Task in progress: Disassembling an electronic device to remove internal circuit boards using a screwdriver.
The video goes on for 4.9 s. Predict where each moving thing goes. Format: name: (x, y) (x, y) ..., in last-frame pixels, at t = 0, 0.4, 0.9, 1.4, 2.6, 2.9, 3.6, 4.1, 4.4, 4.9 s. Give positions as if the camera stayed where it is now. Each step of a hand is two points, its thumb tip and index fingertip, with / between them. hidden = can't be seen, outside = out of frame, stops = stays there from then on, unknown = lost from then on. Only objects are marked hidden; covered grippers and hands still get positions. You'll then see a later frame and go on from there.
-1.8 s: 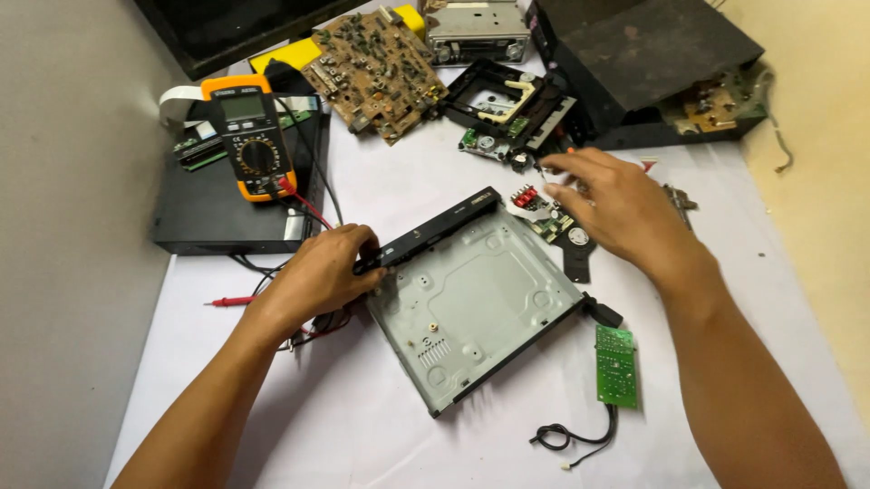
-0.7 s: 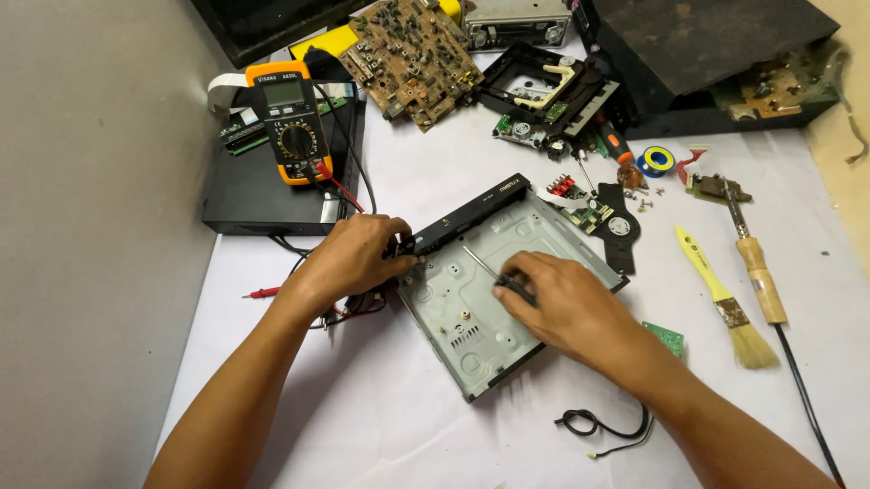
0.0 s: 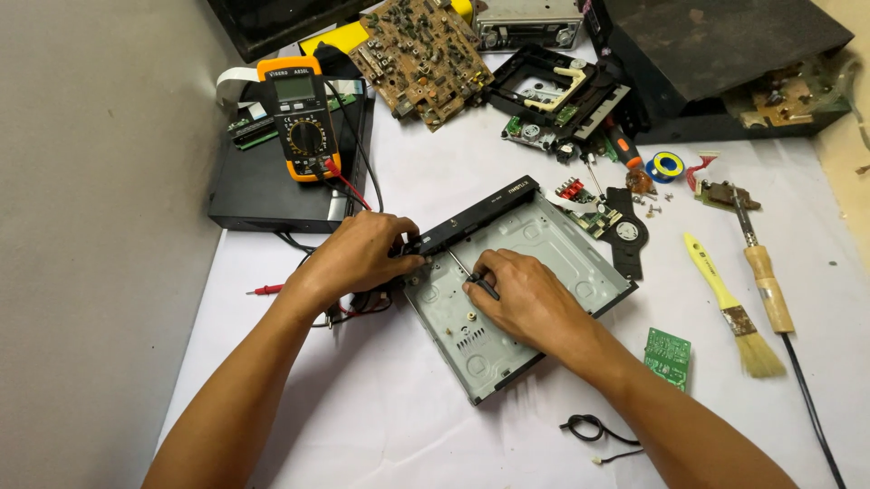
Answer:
left hand: (414, 262)/(415, 240) (414, 262)/(415, 239) (414, 263)/(417, 239) (413, 262)/(415, 240) (417, 261)/(429, 264) (429, 263)/(432, 263) (444, 256)/(447, 256) (444, 261)/(454, 252) (435, 258)/(445, 239) (440, 273)/(442, 261)
right hand: (473, 286)/(479, 277) (469, 283)/(475, 278) (462, 282)/(467, 272) (473, 300)/(497, 286) (477, 296)/(483, 283) (475, 296)/(486, 274) (478, 295)/(484, 277) (483, 281)/(488, 268) stops

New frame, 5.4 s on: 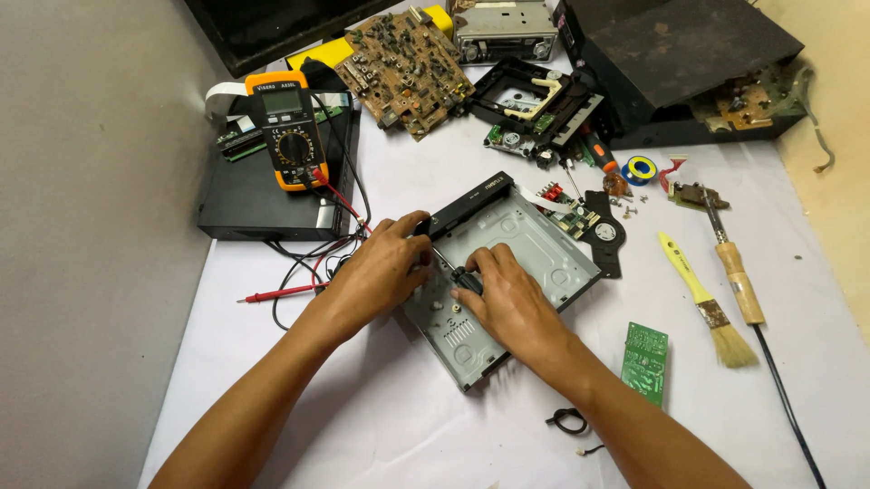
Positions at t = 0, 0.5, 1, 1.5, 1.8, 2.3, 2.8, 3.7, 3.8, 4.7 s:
grey metal player chassis: (493, 285) (492, 286) (491, 285) (494, 285) (517, 260) (498, 211) (464, 188) (462, 201) (461, 199) (477, 206)
black plastic front panel: (454, 213) (448, 218) (448, 218) (449, 216) (456, 225) (460, 244) (464, 262) (467, 271) stops
black-handled screwdriver: (461, 276) (456, 278) (460, 274) (509, 276) (686, 246) (582, 253) (531, 284) (540, 247) (540, 247) (533, 248)
left hand: (425, 276)/(424, 264) (407, 261)/(410, 235) (407, 259)/(413, 225) (410, 257)/(415, 230) (428, 256)/(424, 243) (420, 281)/(421, 287) (427, 272)/(436, 271) (430, 287)/(440, 283) (430, 288)/(440, 284) (435, 294)/(443, 289)
right hand: (463, 292)/(470, 269) (453, 294)/(465, 267) (461, 290)/(468, 264) (512, 286)/(510, 267) (711, 244)/(673, 240) (604, 252)/(581, 255) (534, 285)/(526, 287) (558, 253)/(539, 247) (555, 255)/(537, 247) (534, 255)/(536, 253)

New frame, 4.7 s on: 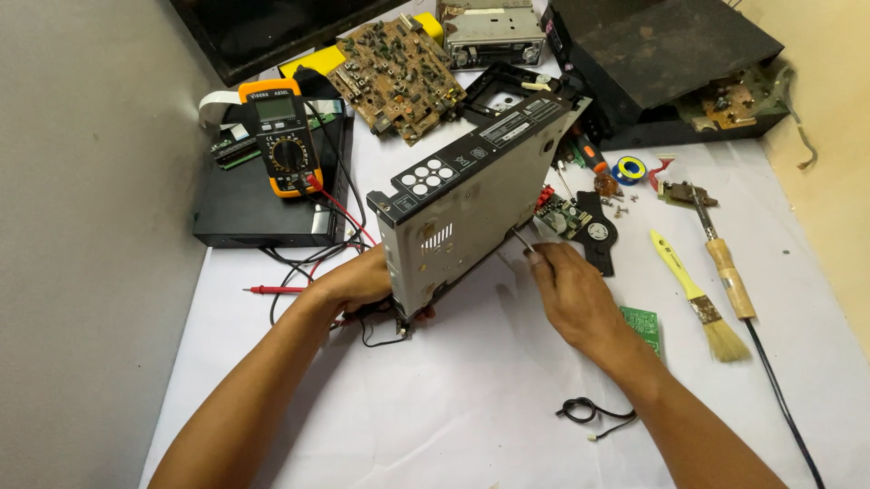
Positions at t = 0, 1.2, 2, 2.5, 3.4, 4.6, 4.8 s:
grey metal player chassis: (473, 206) (448, 195) (436, 190) stops
black plastic front panel: (459, 276) (459, 268) (454, 261) stops
black-handled screwdriver: (529, 247) (547, 233) (540, 224) (542, 220) (531, 215) (525, 212) (541, 215)
left hand: (433, 294)/(441, 289) (426, 271)/(438, 283) (418, 259)/(430, 278) (420, 259)/(433, 283) (420, 258)/(433, 272) (419, 257)/(431, 275) (419, 256)/(430, 279)
right hand: (530, 255)/(532, 252) (542, 238)/(542, 226) (531, 230)/(540, 219) (527, 224)/(537, 210) (531, 218)/(547, 215) (527, 218)/(543, 211) (522, 228)/(541, 193)

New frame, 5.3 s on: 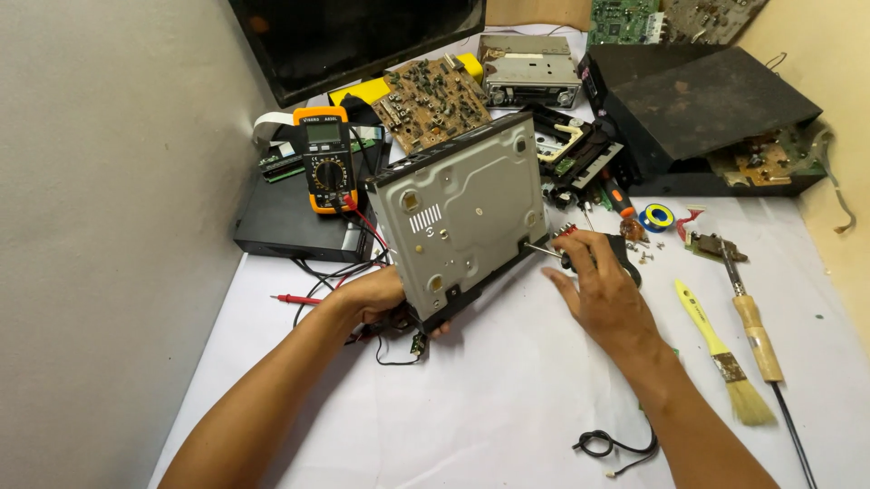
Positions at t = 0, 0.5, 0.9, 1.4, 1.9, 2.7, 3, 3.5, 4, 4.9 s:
black-handled screwdriver: (561, 257) (558, 254) (560, 259) (546, 247) (567, 250) (511, 319) (496, 325) (498, 327) (475, 312) (493, 304)
right hand: (545, 269)/(557, 243) (556, 260)/(557, 246) (553, 267)/(558, 252) (526, 252)/(538, 240) (563, 252)/(560, 241) (498, 322)/(483, 290) (485, 328)/(469, 295) (484, 321)/(465, 305) (484, 318)/(494, 331) (476, 311)/(489, 312)

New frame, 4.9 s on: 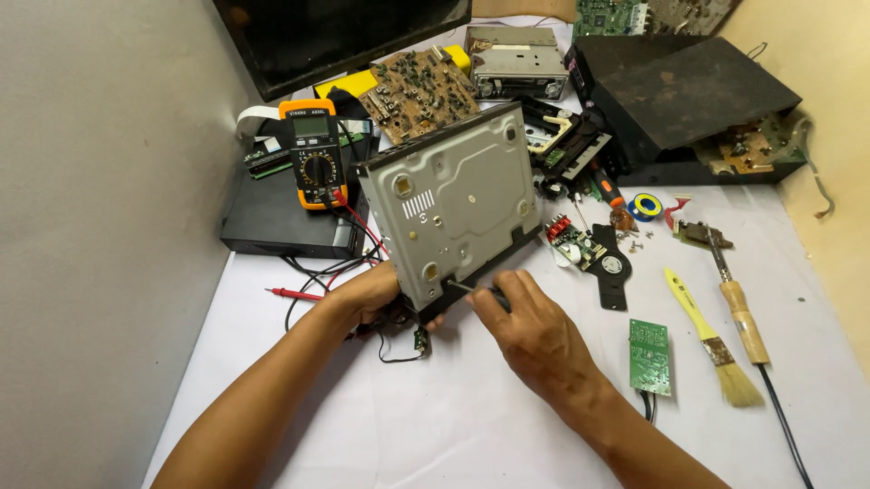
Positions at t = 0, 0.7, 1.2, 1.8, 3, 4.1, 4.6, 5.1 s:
black-handled screwdriver: (489, 293) (491, 293) (489, 289) (488, 291) (494, 289) (489, 287) (475, 281) (471, 298)
right hand: (472, 301)/(485, 302) (485, 298)/(482, 293) (463, 312)/(488, 252) (461, 311)/(474, 275) (468, 309)/(473, 275) (479, 301)/(482, 282) (475, 284)/(472, 275) (448, 287)/(455, 279)

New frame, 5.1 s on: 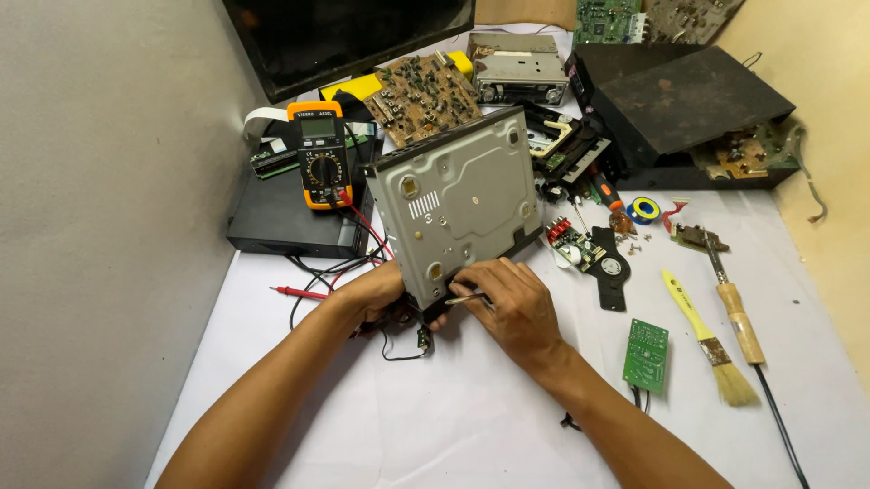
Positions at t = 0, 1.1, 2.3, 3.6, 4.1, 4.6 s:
grey metal player chassis: (458, 209) (496, 220) (534, 250) (504, 278) (521, 264) (553, 254)
black plastic front panel: (469, 277) (415, 276) (455, 224) (414, 278) (410, 279) (407, 281)
black-handled screwdriver: (473, 297) (546, 304) hidden hidden hidden hidden
left hand: (445, 267)/(450, 289) (436, 261)/(445, 231) (460, 259)/(453, 245) (420, 210)/(428, 201) (415, 211)/(422, 208) (410, 214)/(421, 216)
right hand: (451, 286)/(457, 279) (547, 314)/(545, 304) (580, 272)/(583, 265) (565, 283)/(560, 258) (573, 264)/(572, 277) (608, 260)/(602, 275)

